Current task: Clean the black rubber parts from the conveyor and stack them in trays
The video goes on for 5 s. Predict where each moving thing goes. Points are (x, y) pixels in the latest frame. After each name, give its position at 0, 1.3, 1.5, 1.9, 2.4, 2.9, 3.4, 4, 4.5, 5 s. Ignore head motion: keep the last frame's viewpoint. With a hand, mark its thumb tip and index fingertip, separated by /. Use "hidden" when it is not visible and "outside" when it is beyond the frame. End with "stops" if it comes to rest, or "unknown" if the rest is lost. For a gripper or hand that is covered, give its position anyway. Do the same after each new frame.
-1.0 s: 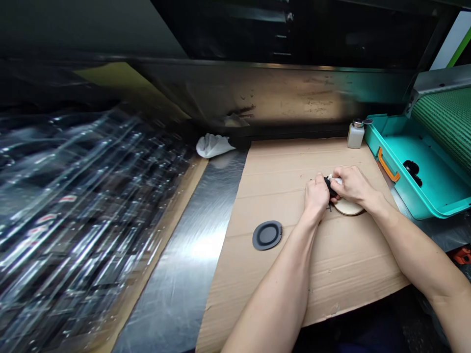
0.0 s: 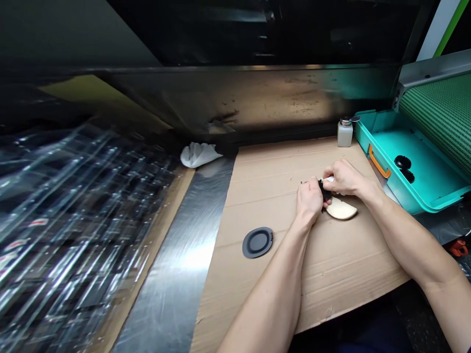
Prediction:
black oval rubber part: (325, 191) (316, 177) (314, 177) (319, 182) (311, 181) (315, 180) (315, 178) (327, 183) (314, 182) (307, 183)
cream half-round sponge: (341, 210) (328, 165) (309, 185) (333, 162) (321, 185) (323, 168) (346, 157) (338, 162) (330, 168) (334, 169)
small white cloth: (328, 180) (351, 184) stops
left hand: (315, 176)/(329, 191) (304, 173)/(313, 167) (301, 172)/(316, 166) (306, 174)/(315, 167) (302, 172)/(314, 165) (305, 174)/(317, 167) (323, 173)/(303, 155) (349, 189)/(303, 149) (302, 174)/(316, 170) (290, 175)/(308, 170)
right hand: (328, 183)/(326, 186) (326, 176)/(327, 171) (312, 188)/(313, 182) (328, 170)/(331, 159) (319, 183)/(318, 178) (321, 175)/(320, 169) (347, 158)/(346, 151) (342, 161)/(341, 156) (331, 168)/(331, 160) (336, 166)/(335, 160)

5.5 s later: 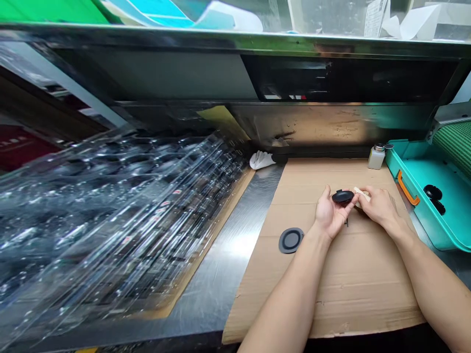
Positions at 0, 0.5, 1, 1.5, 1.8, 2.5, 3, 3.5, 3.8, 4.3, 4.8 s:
black oval rubber part: (342, 197) (345, 198) (307, 190) (304, 188) (306, 188) (312, 189) stops
black oval rubber part: outside outside outside outside outside outside outside (417, 154) (342, 190) (348, 193) (346, 195)
cream half-round sponge: (360, 193) (357, 197) (358, 200) (346, 210) (344, 206) (339, 208) (348, 199) (358, 189) (363, 184) (354, 187) (350, 192)
left hand: (328, 187)/(345, 186) (340, 183)/(346, 180) (312, 177)/(306, 183) (306, 195)/(297, 180) (313, 195)/(305, 183) (293, 242)/(303, 221) outside (425, 146)/(406, 144) (328, 181)/(344, 179) (344, 189)/(356, 184) (344, 189)/(353, 185)
right hand: (360, 194)/(359, 191) (360, 195)/(360, 194) (361, 197)/(360, 198) (348, 205)/(347, 206) (346, 202)/(343, 200) (343, 209)/(339, 205) (339, 211)/(337, 208) unknown

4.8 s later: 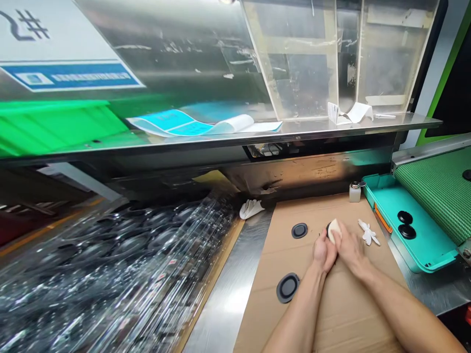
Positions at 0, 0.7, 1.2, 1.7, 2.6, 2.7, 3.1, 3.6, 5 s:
black oval rubber part: (330, 232) (332, 228) (321, 226) (335, 233) (338, 242) (339, 244) (340, 245) (323, 237) (326, 228)
cream half-round sponge: (333, 229) (343, 217) (336, 229) (336, 229) (336, 229) (336, 229) (336, 229) (336, 229) (325, 238)
small white cloth: (368, 232) (368, 232) (360, 223) (342, 226) (345, 233) (345, 235) (344, 234) (352, 228) (371, 242)
left hand: (328, 226)/(336, 221) (324, 227)/(329, 220) (311, 225)/(315, 215) (329, 225)/(336, 222) (332, 224)/(346, 238) (332, 225)/(345, 240) (332, 226)/(344, 242) (315, 231)/(333, 231) (318, 224)/(325, 221)
right hand: (336, 232)/(341, 220) (342, 223)/(344, 222) (361, 222)/(361, 223) (341, 228)/(336, 224) (342, 234)/(341, 237) (343, 234)/(342, 237) (343, 234)/(342, 238) (349, 228)/(347, 228) (327, 243)/(322, 236)

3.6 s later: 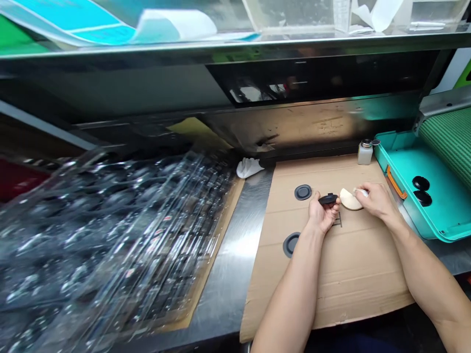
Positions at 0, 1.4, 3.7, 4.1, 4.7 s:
black oval rubber part: (328, 199) (331, 191) hidden (288, 244) (288, 244)
black oval rubber part: hidden hidden outside (363, 181) (323, 191)
cream half-round sponge: (350, 200) (331, 200) hidden hidden (319, 194)
small white cloth: (361, 192) (379, 205) stops
left hand: (319, 192)/(339, 194) (323, 186)/(331, 183) outside (372, 176)/(359, 166) (314, 184)/(332, 182)
right hand: (358, 192)/(355, 192) (333, 205)/(327, 199) unknown

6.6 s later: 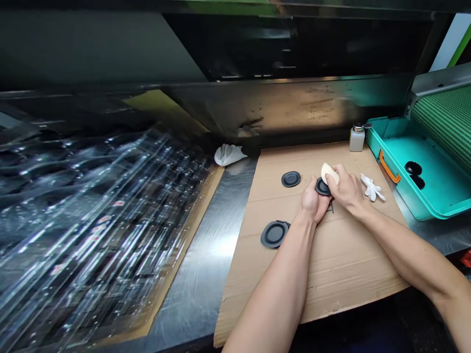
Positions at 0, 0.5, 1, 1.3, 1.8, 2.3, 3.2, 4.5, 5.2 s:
black oval rubber part: (323, 186) (319, 188) (309, 180) (315, 184) (325, 190) (332, 196) (333, 197) (335, 203) (327, 193)
cream half-round sponge: (329, 174) (326, 182) (339, 174) stops
small white cloth: (372, 188) (372, 188) (369, 191) (368, 193) (337, 185) (336, 186) (339, 186) (357, 208) (333, 187)
left hand: (314, 176)/(329, 171) (313, 176)/(326, 172) (300, 174)/(308, 164) (308, 174)/(325, 172) (314, 177)/(336, 182) (322, 180)/(333, 188) (327, 180)/(339, 190) (334, 184)/(340, 203) (321, 181)/(335, 187)
right hand: (324, 183)/(326, 176) (326, 184)/(328, 175) (348, 169)/(351, 173) (361, 178)/(362, 181) (338, 178)/(335, 184) (333, 186)/(331, 188) (335, 187)/(336, 192) (343, 195)/(344, 204) (334, 184)/(332, 189)

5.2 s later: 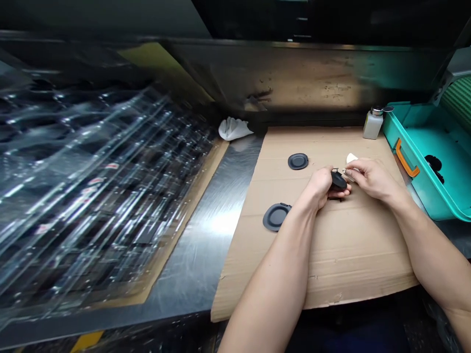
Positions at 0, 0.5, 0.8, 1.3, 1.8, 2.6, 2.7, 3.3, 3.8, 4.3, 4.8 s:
black oval rubber part: (338, 181) (343, 188) (339, 183) (341, 184) (331, 178) (344, 191) (344, 191) (333, 181) (329, 175) (341, 185) (337, 182)
small white cloth: (347, 175) (355, 185) (360, 191) (361, 192) (363, 193) (364, 195) (365, 196) (366, 198) (364, 187) (352, 196) hidden
left hand: (332, 168)/(347, 176) (338, 170)/(351, 180) (333, 169)/(346, 177) (336, 169)/(347, 176) (329, 169)/(344, 175) (346, 173)/(355, 185) (346, 173)/(355, 185) (331, 170)/(344, 174) (325, 166)/(341, 170) (332, 159)/(341, 180) (329, 158)/(338, 179)

